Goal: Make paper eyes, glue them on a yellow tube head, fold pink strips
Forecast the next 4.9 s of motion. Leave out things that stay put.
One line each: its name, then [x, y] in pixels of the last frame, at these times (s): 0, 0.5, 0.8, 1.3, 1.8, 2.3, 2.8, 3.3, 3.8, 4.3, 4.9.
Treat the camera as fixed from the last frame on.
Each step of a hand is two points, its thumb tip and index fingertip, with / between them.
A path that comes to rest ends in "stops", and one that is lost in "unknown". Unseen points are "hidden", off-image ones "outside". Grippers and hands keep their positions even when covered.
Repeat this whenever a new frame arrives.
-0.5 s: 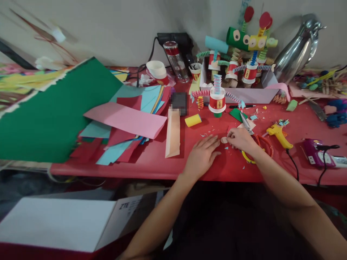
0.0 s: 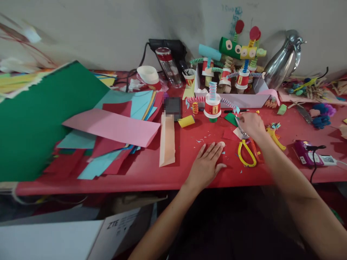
dark blue marker pen: hidden hidden hidden hidden [131, 101] [239, 160] [307, 140] [239, 133] [235, 139] [232, 141] [231, 141]
left hand: [224, 164]/[224, 146] [220, 161]/[218, 145] [179, 123]/[184, 123] [187, 109]/[190, 109] [120, 112]/[120, 112] [216, 167]/[219, 165] [213, 170]/[217, 168] [210, 146]/[217, 146] [215, 143]/[222, 145] [213, 142]/[221, 145] [212, 143]/[221, 146]
right hand: [241, 122]/[238, 121] [245, 112]/[243, 107] [242, 145]/[239, 146] [237, 165]/[234, 165] [237, 169]/[231, 168] [233, 157]/[230, 160] [293, 134]/[289, 145] [225, 135]/[228, 136] [225, 141]/[224, 143] [223, 143]/[223, 144] [222, 143]/[222, 144]

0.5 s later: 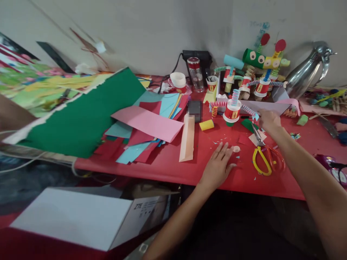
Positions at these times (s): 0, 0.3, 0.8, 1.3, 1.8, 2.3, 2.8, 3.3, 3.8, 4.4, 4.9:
dark blue marker pen: hidden hidden hidden [167, 102] [256, 166] [335, 155] [256, 140] [252, 145] [249, 147] stops
left hand: [234, 164]/[234, 149] [201, 124]/[204, 124] [206, 112]/[209, 112] [158, 111]/[159, 111] [233, 170]/[236, 168] [228, 172]/[231, 171] [226, 149]/[232, 150] [230, 147]/[236, 150] stops
right hand: [262, 119]/[261, 114] [257, 152]/[254, 153] [251, 171]/[248, 171] [252, 175]/[246, 173] [252, 162]/[248, 164] [318, 146]/[312, 157] [243, 139]/[245, 141] [241, 146]/[240, 147] [239, 148]/[239, 149] stops

